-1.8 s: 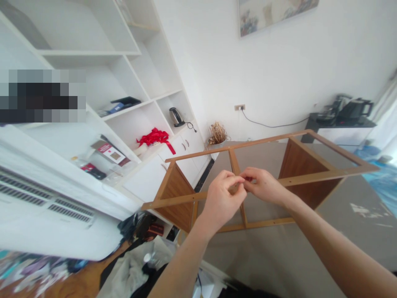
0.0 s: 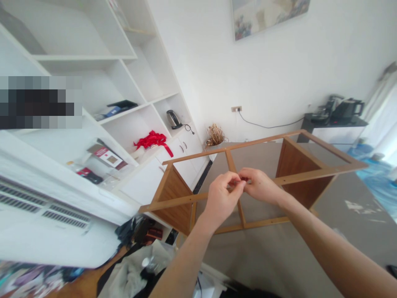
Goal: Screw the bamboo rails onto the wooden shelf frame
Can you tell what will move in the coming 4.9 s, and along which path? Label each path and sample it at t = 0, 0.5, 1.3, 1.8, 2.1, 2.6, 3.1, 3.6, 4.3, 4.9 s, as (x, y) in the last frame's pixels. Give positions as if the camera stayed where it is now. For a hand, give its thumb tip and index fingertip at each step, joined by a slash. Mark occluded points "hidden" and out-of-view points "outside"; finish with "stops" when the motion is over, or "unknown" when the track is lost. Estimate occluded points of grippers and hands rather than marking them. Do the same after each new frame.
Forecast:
left hand: (243, 184)/(243, 184) (234, 184)/(238, 181) (237, 180)/(241, 180) (236, 187)/(238, 191) (237, 194)/(236, 193) (233, 190)/(234, 193) (233, 191)/(233, 195) (238, 196)/(235, 189) (238, 194)/(233, 183) (233, 190)/(234, 185)
right hand: (243, 184)/(239, 188) (240, 182)/(236, 185) (242, 174)/(234, 172) (236, 184)/(241, 188) (236, 182)/(242, 182) (235, 172)/(237, 178) (235, 186)/(240, 186) (234, 183)/(242, 186) (233, 184)/(244, 184) (232, 179)/(236, 182)

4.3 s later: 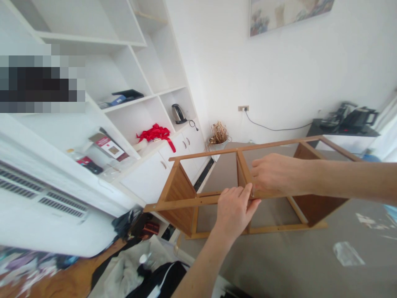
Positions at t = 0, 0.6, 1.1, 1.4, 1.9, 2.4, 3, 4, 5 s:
left hand: (258, 201)/(251, 188) (253, 196)/(253, 190) (249, 200)/(248, 196) (247, 200)/(247, 198) (249, 197)/(248, 201) (252, 201)/(249, 197) (254, 201)/(249, 198) stops
right hand: (256, 191)/(267, 191) (258, 185)/(260, 188) (256, 188)/(261, 196) (253, 183)/(261, 193) (254, 185)/(256, 185) (256, 186)/(267, 192) (257, 190)/(259, 192) (254, 188)/(259, 190) (256, 188)/(258, 193)

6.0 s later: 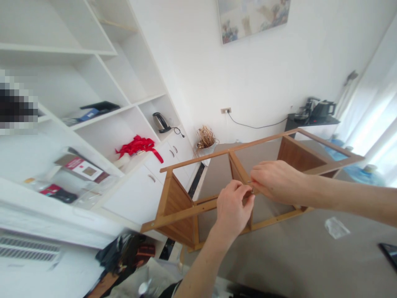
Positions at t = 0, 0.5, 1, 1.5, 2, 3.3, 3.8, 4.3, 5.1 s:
small silver hex key: (252, 190) (252, 190) (252, 184) (269, 180) (251, 198) (272, 214) (251, 192) (246, 193) hidden
left hand: (251, 197)/(252, 193) (252, 196)/(252, 195) (254, 200)/(250, 192) (249, 199)/(251, 191) (247, 196)/(252, 190) (276, 228)/(285, 246) (245, 201)/(244, 195) stops
right hand: (255, 182)/(260, 186) (256, 184)/(259, 188) (252, 185)/(265, 192) (269, 183)/(283, 196) (255, 204)/(257, 211) (274, 207)/(269, 212) (254, 189)/(259, 194) (250, 191)/(257, 196) (253, 194)/(254, 199)

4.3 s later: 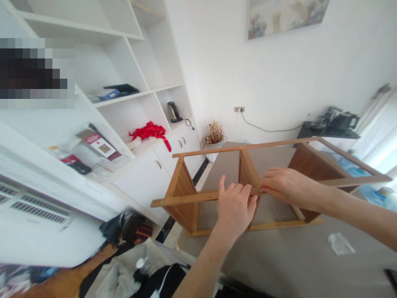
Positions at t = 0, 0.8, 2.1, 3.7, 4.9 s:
small silver hex key: (259, 190) hidden hidden hidden (269, 186)
left hand: (256, 196)/(254, 192) (254, 197)/(253, 192) (258, 189)/(259, 193) (345, 237)/(344, 206) (267, 186)/(270, 189)

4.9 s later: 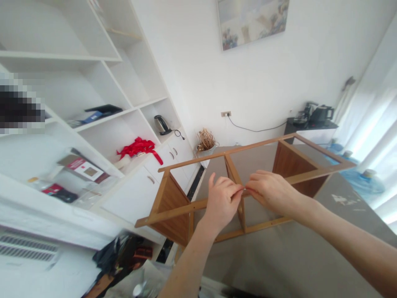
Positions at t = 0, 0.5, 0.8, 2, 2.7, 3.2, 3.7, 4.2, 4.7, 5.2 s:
small silver hex key: (244, 190) (247, 188) (258, 190) (251, 190) (243, 190) (242, 190) (243, 190) (244, 190) stops
right hand: (248, 189)/(254, 196) (251, 183)/(253, 188) (259, 148)/(251, 139) (258, 189)/(257, 193) (250, 188)/(253, 194) (250, 189)/(252, 194) (251, 188)/(257, 196) stops

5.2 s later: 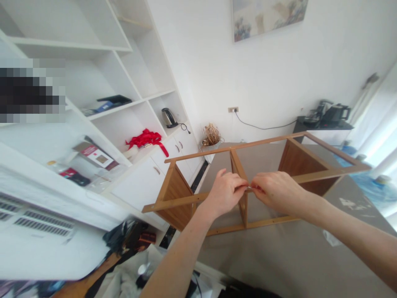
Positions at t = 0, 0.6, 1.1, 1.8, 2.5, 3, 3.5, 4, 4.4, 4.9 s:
small silver hex key: (249, 188) (245, 191) (242, 193) (244, 184) (248, 185) (241, 191) (245, 186) (247, 186) (245, 190) (243, 194)
left hand: (246, 187)/(250, 190) (265, 199)/(254, 206) (240, 196)/(239, 203) (240, 176)/(249, 177) (247, 187)/(244, 196) (239, 194)/(238, 201) (235, 178)/(244, 178) (237, 175)/(242, 174) (259, 204)/(254, 209) (241, 199)/(243, 206)
right hand: (255, 186)/(260, 193) (251, 189)/(258, 199) (242, 188)/(250, 194) (247, 181)/(241, 184) (253, 186)/(261, 194) (242, 185)/(253, 188) (247, 183)/(245, 187) (253, 181)/(256, 184) (248, 185)/(257, 193) (243, 183)/(249, 189)

